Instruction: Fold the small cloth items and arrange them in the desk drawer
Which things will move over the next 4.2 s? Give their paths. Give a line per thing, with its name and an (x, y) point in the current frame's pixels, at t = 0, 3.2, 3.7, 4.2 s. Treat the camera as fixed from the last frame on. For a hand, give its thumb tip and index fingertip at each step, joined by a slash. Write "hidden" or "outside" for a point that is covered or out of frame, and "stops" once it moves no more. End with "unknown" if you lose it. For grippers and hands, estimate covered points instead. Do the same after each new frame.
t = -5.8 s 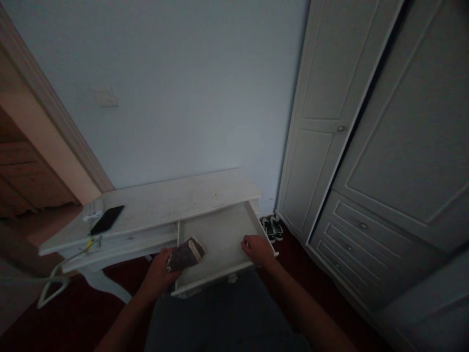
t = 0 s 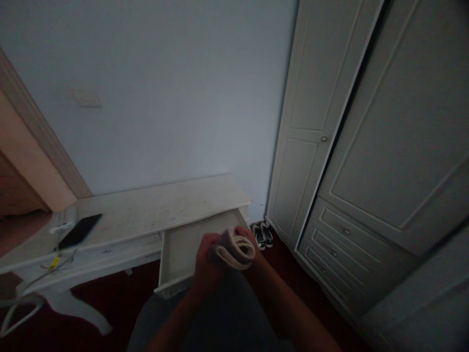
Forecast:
brown and cream patterned cloth: (232, 250) (224, 306) (237, 279) (252, 281)
white desk drawer: (195, 250) (207, 242) (206, 242) (205, 245)
left hand: (229, 251)/(224, 238) (207, 258)/(202, 269) (209, 261)/(202, 269) (207, 275)/(202, 275)
right hand: (237, 225)/(229, 236) (223, 267)/(218, 273) (244, 252)/(239, 256) (246, 260)/(244, 258)

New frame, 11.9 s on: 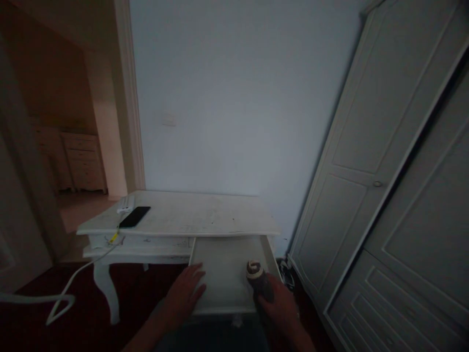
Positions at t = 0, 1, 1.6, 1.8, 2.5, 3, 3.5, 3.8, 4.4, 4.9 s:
brown and cream patterned cloth: (259, 284) (198, 295) (205, 281) (227, 261) (213, 257) (205, 275) (218, 261) (212, 274) (206, 243) (233, 228)
left hand: (206, 291)/(208, 280) (197, 292)/(205, 274) (197, 284)/(200, 268) (200, 281)/(200, 264) (214, 254)/(221, 251) (206, 283)/(207, 267) unknown
right hand: (257, 297)/(256, 279) (197, 313)/(204, 290) (201, 284)/(205, 273) (234, 251)/(224, 244) (215, 282)/(213, 256) (218, 292)/(228, 252) (248, 266)/(255, 250) (243, 260)/(250, 246) (243, 236)/(246, 240) (269, 228)/(275, 226)

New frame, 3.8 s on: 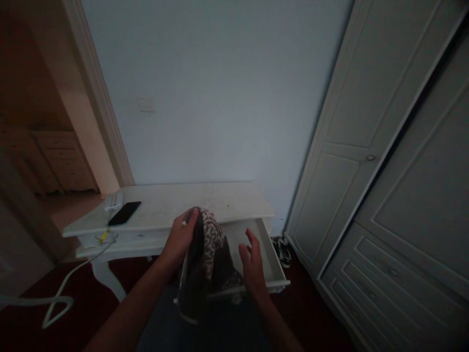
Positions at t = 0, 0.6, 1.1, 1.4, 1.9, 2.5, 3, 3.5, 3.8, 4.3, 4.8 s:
brown and cream patterned cloth: (207, 260) (198, 231) (225, 214) (231, 275) (232, 269) (230, 269) (230, 272) (215, 245) (211, 249) (212, 254) (194, 274)
left hand: (200, 205)/(205, 210) (190, 179)/(190, 179) (188, 196)/(191, 197) (191, 287)/(194, 289) (214, 267)/(216, 263) (208, 262)/(210, 258) (215, 282)/(216, 264) (210, 241)/(211, 235) (216, 256)/(211, 249) unknown
right hand: (238, 244)/(245, 229) (237, 221)/(240, 224) (262, 210)/(269, 208) (273, 280)/(274, 274) (252, 263)/(249, 247) (254, 264)/(249, 256) (250, 274)/(247, 259) (223, 254)/(222, 241) (220, 255)/(220, 244) (210, 280)/(209, 267) (197, 303)/(201, 279)

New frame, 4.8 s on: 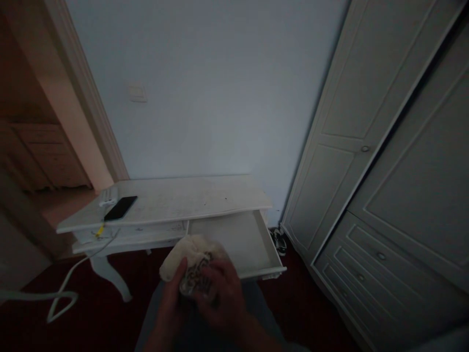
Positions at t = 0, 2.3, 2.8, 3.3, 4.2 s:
brown and cream patterned cloth: (193, 264) hidden hidden (171, 279) (184, 275)
right hand: (198, 291)/(201, 268) (236, 258)/(238, 263) stops

